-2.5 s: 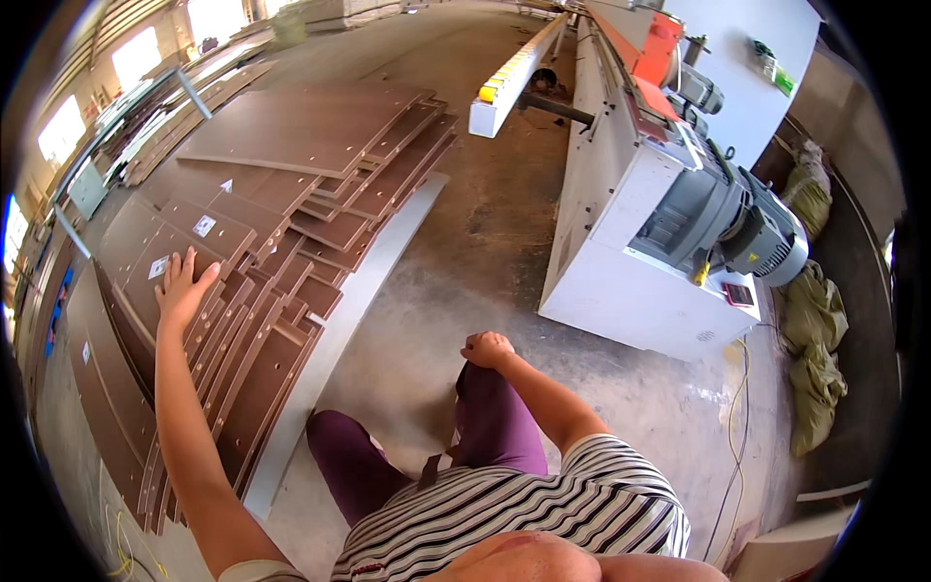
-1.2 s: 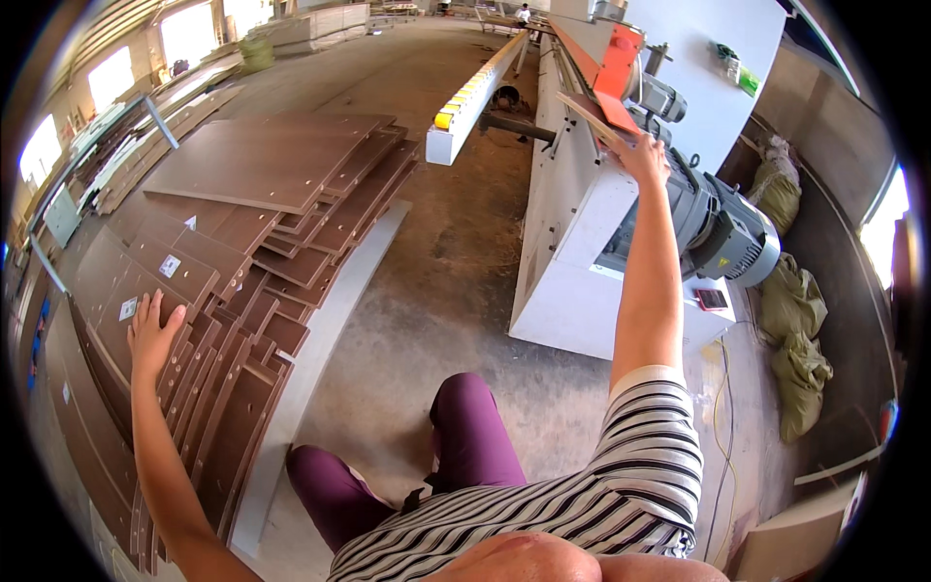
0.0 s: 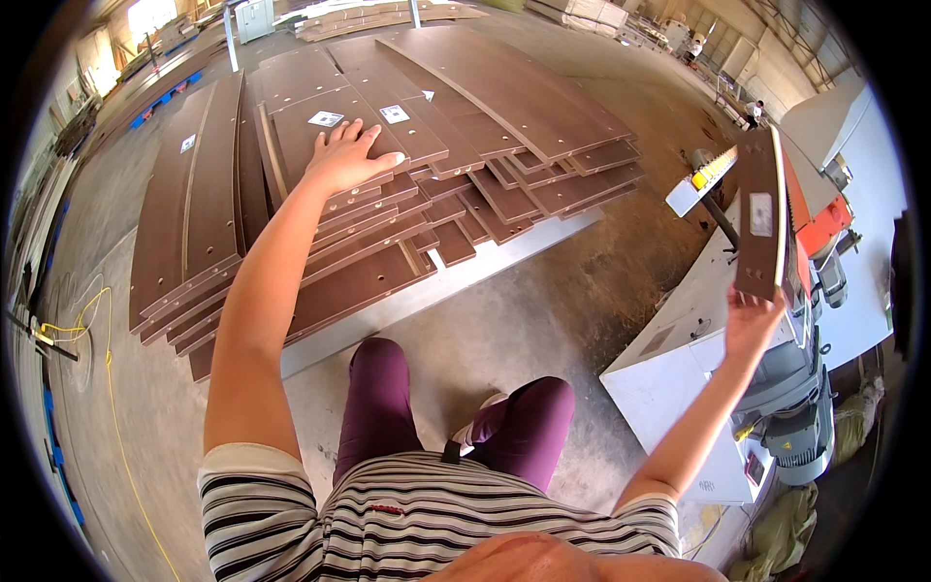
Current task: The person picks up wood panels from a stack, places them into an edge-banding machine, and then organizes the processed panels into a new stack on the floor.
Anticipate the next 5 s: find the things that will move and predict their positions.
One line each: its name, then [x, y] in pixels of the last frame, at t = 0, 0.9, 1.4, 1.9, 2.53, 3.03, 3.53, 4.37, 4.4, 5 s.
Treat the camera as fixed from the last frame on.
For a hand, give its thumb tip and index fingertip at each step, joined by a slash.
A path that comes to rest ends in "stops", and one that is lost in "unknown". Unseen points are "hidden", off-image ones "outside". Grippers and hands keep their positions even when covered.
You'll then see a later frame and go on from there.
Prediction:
narrow brown wood panel: [759, 214] [487, 129] stops
left hand: [396, 159]/[371, 126] [402, 159]/[377, 126] [396, 159]/[374, 125] [389, 158]/[367, 125] [378, 185]/[372, 125] [380, 157]/[377, 131] unknown
right hand: [778, 287]/[761, 272] [503, 166]/[518, 152] [545, 362]/[551, 364] [542, 371]/[544, 374] [542, 374]/[545, 376] [543, 373]/[547, 375] [543, 373]/[547, 375] [528, 387]/[532, 377] [527, 387]/[530, 378] [516, 393]/[517, 395]

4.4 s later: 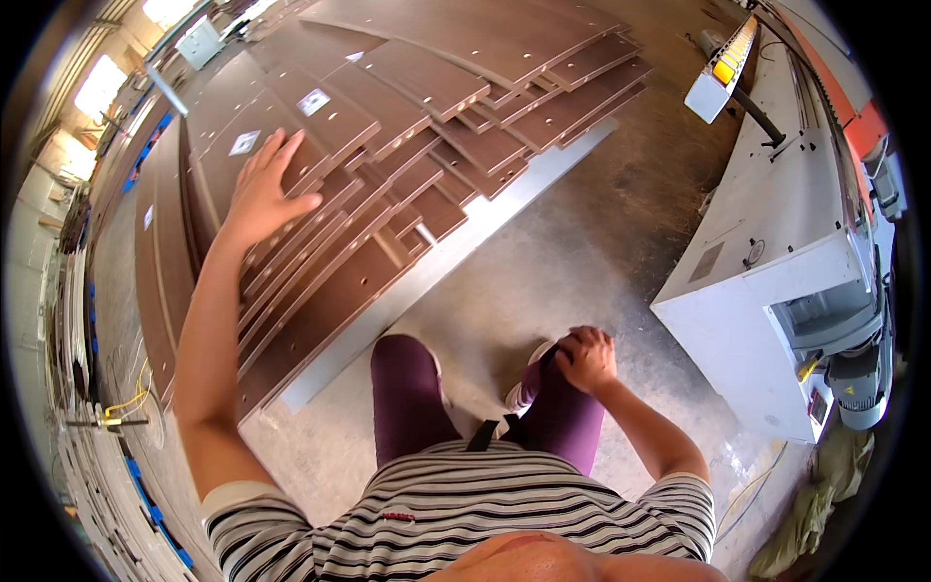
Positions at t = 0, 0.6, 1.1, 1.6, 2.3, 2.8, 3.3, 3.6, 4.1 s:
large brown wood panel: hidden [797, 39] [797, 39] [797, 39] [797, 39] [795, 124] [802, 142] [788, 165] [789, 220]
left hand: [313, 198]/[302, 130] [313, 226]/[305, 146] [328, 215]/[315, 159] unknown
right hand: [564, 353]/[566, 341] [554, 358]/[557, 357] [562, 417]/[564, 413] [606, 403]/[602, 406] [699, 240]/[690, 244] [803, 165]/[789, 168] [809, 210]/[789, 204] [861, 293]/[858, 300] [841, 370]/[814, 385]

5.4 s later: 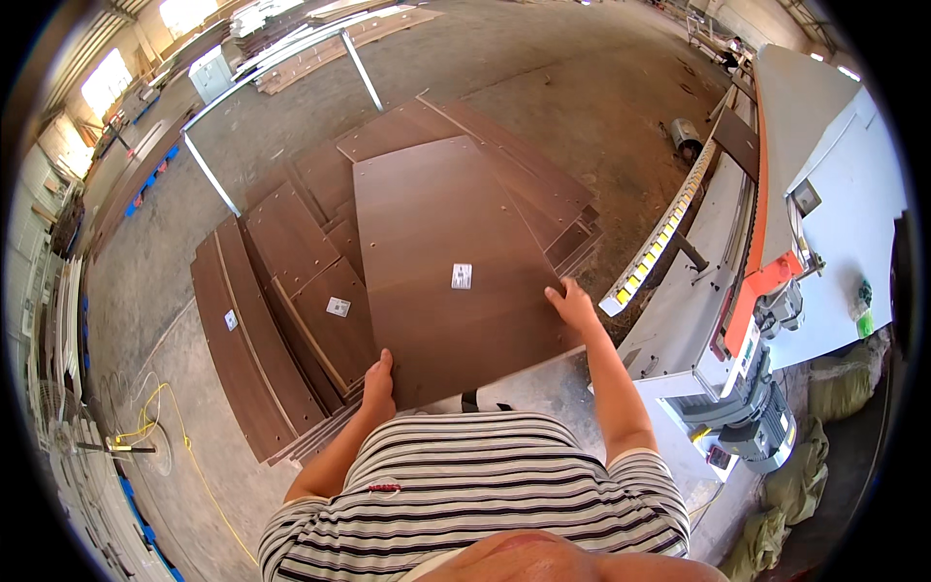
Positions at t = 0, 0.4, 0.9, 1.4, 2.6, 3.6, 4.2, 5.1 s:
large brown wood panel: [455, 266] [462, 184] stops
large brown wood panel: [736, 141] [736, 141] [736, 141] [736, 141] [736, 141] [749, 302] [749, 346] [659, 356]
left hand: [386, 348]/[403, 356] [435, 251]/[442, 262] [448, 357]/[444, 341] [382, 373]/[372, 343] [366, 364]/[365, 338] [360, 352]/[354, 331] [415, 337]/[410, 314] [530, 340]/[517, 355]
right hand: [549, 290]/[562, 280] [585, 359]/[591, 355] [543, 423]/[547, 423] [540, 416]/[544, 415] [534, 432]/[536, 434] [680, 318]/[667, 316] [712, 383]/[702, 393] [662, 458]/[647, 460]

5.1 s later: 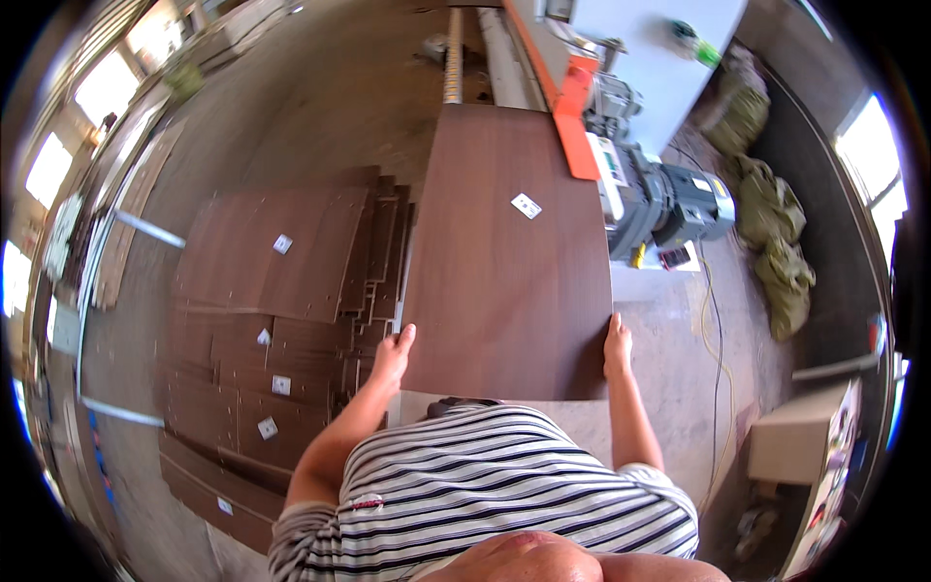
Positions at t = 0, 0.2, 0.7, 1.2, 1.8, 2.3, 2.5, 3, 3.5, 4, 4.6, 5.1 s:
large brown wood panel: [509, 250] [466, 261] [350, 315] [292, 263] [283, 246] stops
large brown wood panel: hidden [423, 21] [423, 21] [423, 21] [423, 21] [423, 21] [423, 21] [423, 21] [423, 21] [423, 21] [423, 21] [528, 115]
left hand: [409, 327]/[415, 345] [373, 351]/[377, 371] [330, 438]/[351, 438] [288, 360]/[307, 353] [334, 392]/[321, 385] [343, 433]/[311, 422] [341, 434]/[310, 422] [338, 439]/[308, 427] [347, 426]/[324, 413] [394, 423]/[382, 404] [393, 433]/[381, 414] [385, 431]/[376, 414]
right hand: [616, 313]/[607, 324] [583, 316]/[571, 326] [458, 288]/[470, 300] [426, 268]/[428, 253] [511, 373]/[517, 369] [493, 365]/[498, 362] [498, 373]/[503, 369] [526, 379]/[529, 378] [506, 388]/[512, 388] [510, 381]/[508, 380] [502, 357]/[504, 357] [527, 180]/[516, 188]

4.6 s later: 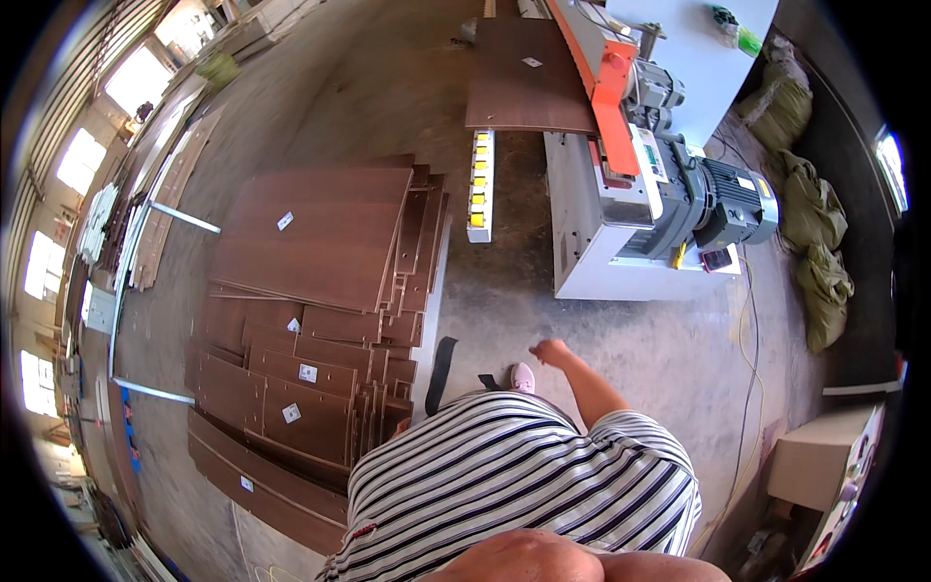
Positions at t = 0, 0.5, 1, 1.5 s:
large brown wood panel: [528, 74] [528, 109] [538, 146] [537, 192]
left hand: [415, 425]/[403, 407] [407, 423]/[399, 406] [404, 418]/[399, 403] [400, 391]/[399, 380]
right hand: [532, 352]/[534, 352] [560, 171]/[549, 179] [569, 222]/[559, 236] [653, 233]/[650, 249]

